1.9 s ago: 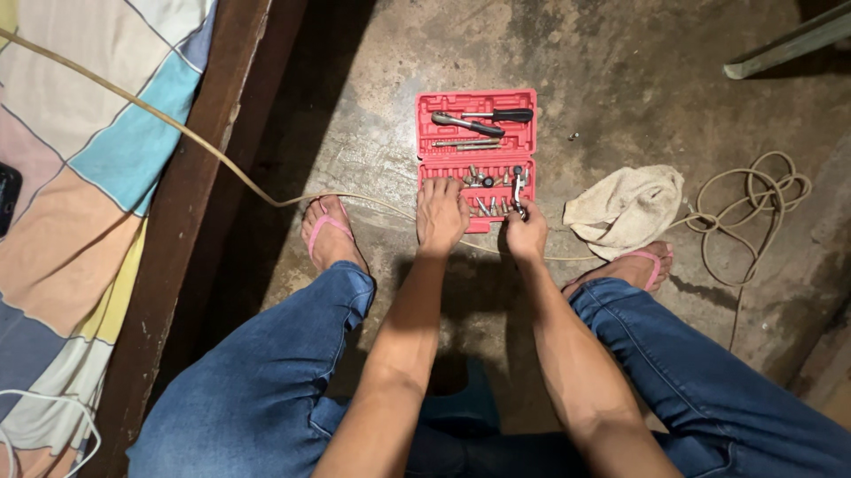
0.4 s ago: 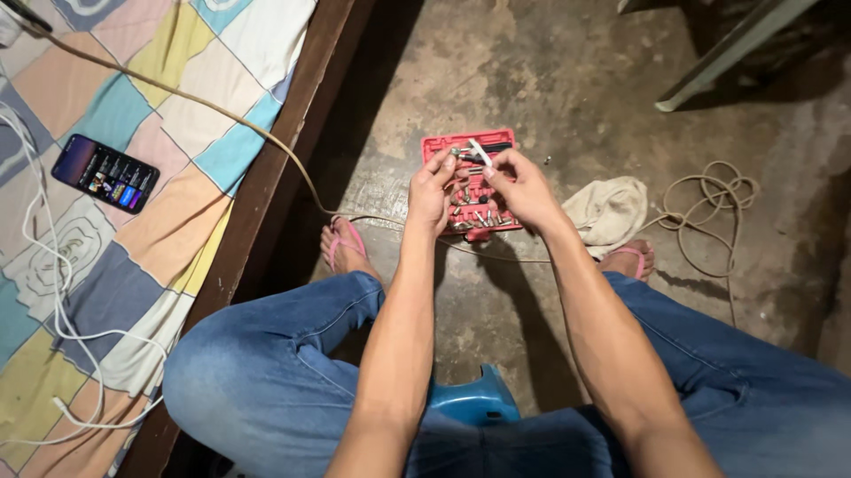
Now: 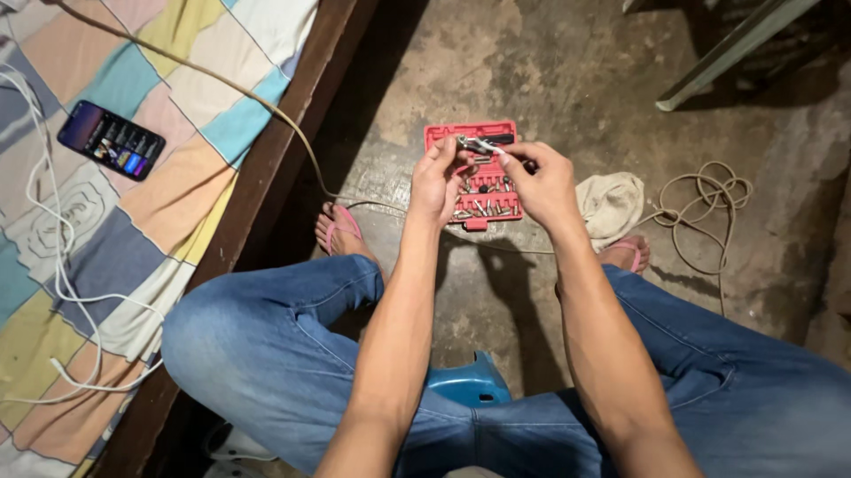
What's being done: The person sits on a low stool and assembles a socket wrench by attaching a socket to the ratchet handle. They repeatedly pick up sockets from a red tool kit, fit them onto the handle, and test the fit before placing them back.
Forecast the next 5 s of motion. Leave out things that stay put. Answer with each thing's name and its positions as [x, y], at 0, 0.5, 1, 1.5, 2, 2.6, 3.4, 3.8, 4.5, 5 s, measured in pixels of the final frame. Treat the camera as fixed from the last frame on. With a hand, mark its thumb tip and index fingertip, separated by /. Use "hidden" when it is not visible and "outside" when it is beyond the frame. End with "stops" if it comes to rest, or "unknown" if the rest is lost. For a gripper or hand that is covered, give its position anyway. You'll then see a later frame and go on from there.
chrome ratchet handle with black grip: [495, 150] [496, 149] [501, 142] [493, 145] [496, 145] [494, 144] [510, 139] [496, 144] stops
left hand: [448, 144]/[459, 142] [461, 140]/[466, 134] [453, 135]/[459, 127] [460, 135]/[462, 127] [457, 133]/[463, 125] [464, 136]/[467, 130] [460, 136]/[462, 126] [466, 138]/[473, 130] stops

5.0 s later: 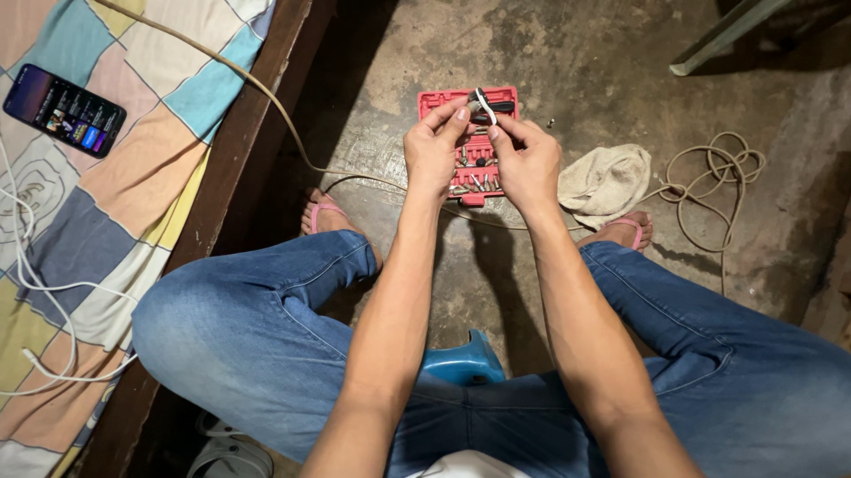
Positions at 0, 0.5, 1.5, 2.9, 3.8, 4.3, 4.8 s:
left hand: [464, 112]/[466, 100] [469, 115]/[466, 99] [467, 118]/[449, 92] [461, 119]/[452, 90] [458, 121]/[454, 89] [465, 119]/[467, 104] [464, 121]/[465, 102]

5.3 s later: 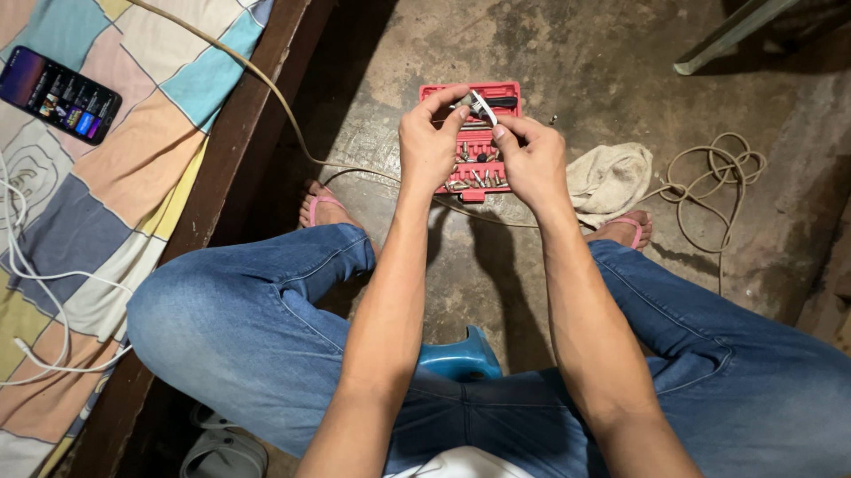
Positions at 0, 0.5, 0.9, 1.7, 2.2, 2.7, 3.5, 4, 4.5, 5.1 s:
chrome ratchet handle with black grip: [493, 119] [497, 120] [497, 120] [498, 120] [494, 122] [493, 124] [511, 110] [506, 114] [512, 109] [527, 144]
small metal socket: [467, 101] [467, 101] [468, 104] [470, 108] [469, 106] [468, 109] [463, 109] [469, 113] [469, 112] [502, 120]
left hand: [465, 110]/[465, 90] [464, 110]/[466, 87] [464, 112]/[469, 89] [467, 115]/[469, 95] [468, 111]/[468, 95] [468, 112]/[469, 98] [467, 111]/[459, 93] [474, 121]/[465, 92] [476, 120]/[464, 88] [501, 133]/[499, 101]
right hand: [498, 129]/[496, 118] [502, 127]/[495, 127] [505, 129]/[500, 127] [506, 130]/[504, 121] [501, 133]/[498, 121] [499, 135]/[496, 122] [515, 120]/[517, 109] [509, 123]/[510, 111] [512, 117]/[514, 108] [517, 111]/[510, 134]

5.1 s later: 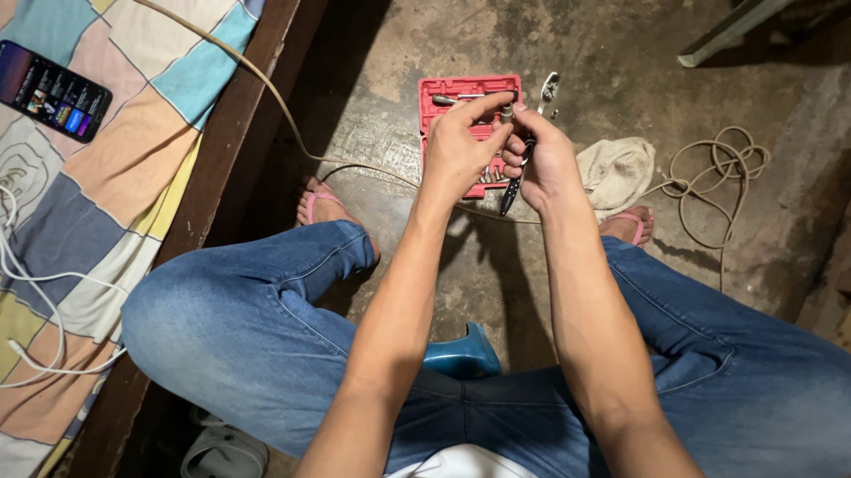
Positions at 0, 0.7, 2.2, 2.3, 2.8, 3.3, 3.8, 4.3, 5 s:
chrome ratchet handle with black grip: [531, 139] [509, 114] [498, 121] [497, 123] [496, 131] [500, 129] [507, 123] [501, 134] [508, 126]
small metal socket: [505, 114] [496, 114] [485, 124] [488, 125] [490, 122] [489, 131] [496, 125] stops
left hand: [505, 128]/[502, 95] [500, 128]/[499, 103] [493, 134]/[493, 110] [495, 133]/[494, 110] [497, 139]/[497, 112] [496, 138]/[496, 120] [504, 143]/[507, 112] [502, 146]/[504, 120] [499, 141]/[507, 108]
right hand: [521, 105]/[513, 128] [512, 111]/[526, 127] [503, 126]/[522, 141] [502, 128]/[521, 144] [505, 131]/[521, 156] [508, 130]/[530, 155] [515, 128]/[526, 149] [510, 137]/[527, 158] [516, 132]/[532, 152]

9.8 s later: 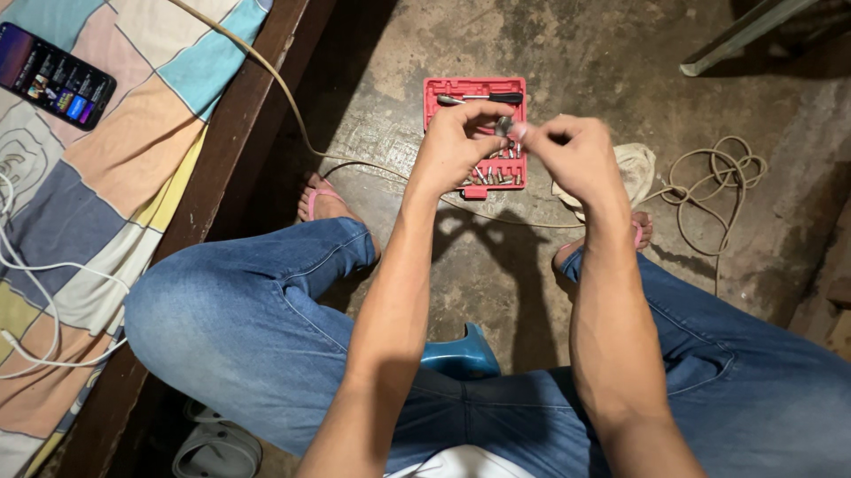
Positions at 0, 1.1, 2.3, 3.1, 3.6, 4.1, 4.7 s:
chrome ratchet handle with black grip: [511, 129] [502, 136] [515, 114] [515, 102] [507, 111] stops
small metal socket: [501, 127] [502, 127] [495, 102] [482, 100] stops
left hand: [508, 142]/[513, 114] [503, 144]/[512, 119] [484, 105]/[511, 94] [477, 103]/[497, 79] [481, 102]/[499, 76] [482, 103]/[503, 81] [486, 101]/[508, 82]
right hand: [522, 131]/[534, 143] [513, 140]/[530, 150] [527, 104]/[505, 143] [522, 109]/[518, 130] [514, 114]/[514, 134] [516, 112]/[516, 134] [524, 109]/[510, 140]

